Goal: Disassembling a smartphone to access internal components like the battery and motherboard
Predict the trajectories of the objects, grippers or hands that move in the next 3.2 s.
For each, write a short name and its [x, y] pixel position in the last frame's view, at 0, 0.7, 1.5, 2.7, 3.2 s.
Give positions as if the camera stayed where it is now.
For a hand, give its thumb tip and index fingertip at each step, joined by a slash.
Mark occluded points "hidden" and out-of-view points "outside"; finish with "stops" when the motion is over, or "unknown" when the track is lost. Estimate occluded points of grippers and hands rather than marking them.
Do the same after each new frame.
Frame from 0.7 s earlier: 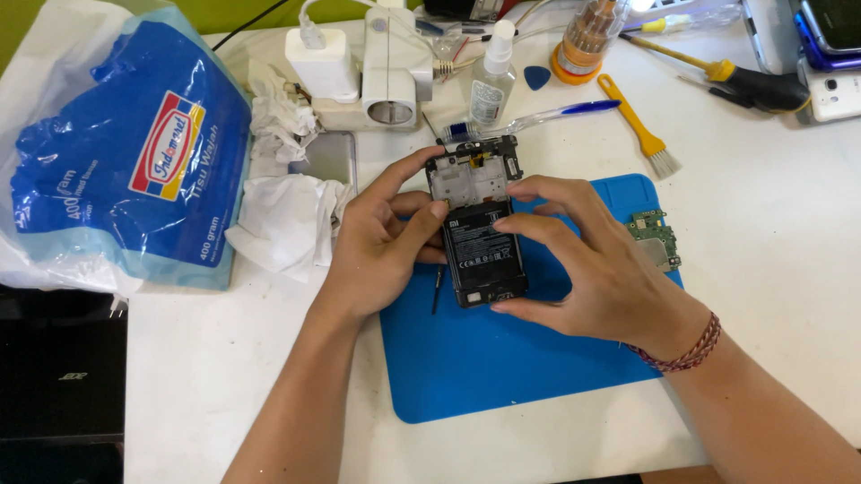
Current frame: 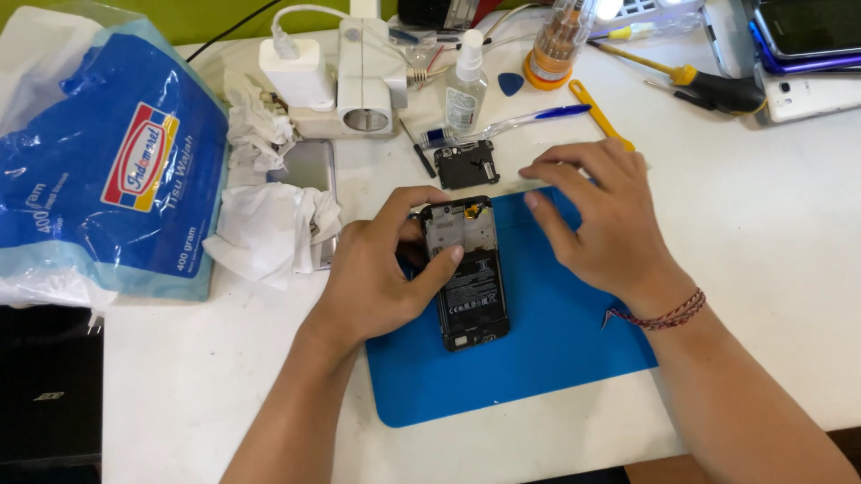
opened black smartphone with exposed battery: [465, 273] [483, 271] [499, 277] [508, 289] [500, 285]
left hand: [458, 250]/[447, 198] [433, 236]/[446, 210] [423, 215]/[419, 220] [387, 212]/[384, 207] [392, 201]/[372, 214]
right hand: [526, 194]/[525, 175] [487, 253]/[474, 213] [480, 282]/[482, 183] [530, 331]/[487, 245] [490, 328]/[509, 246]

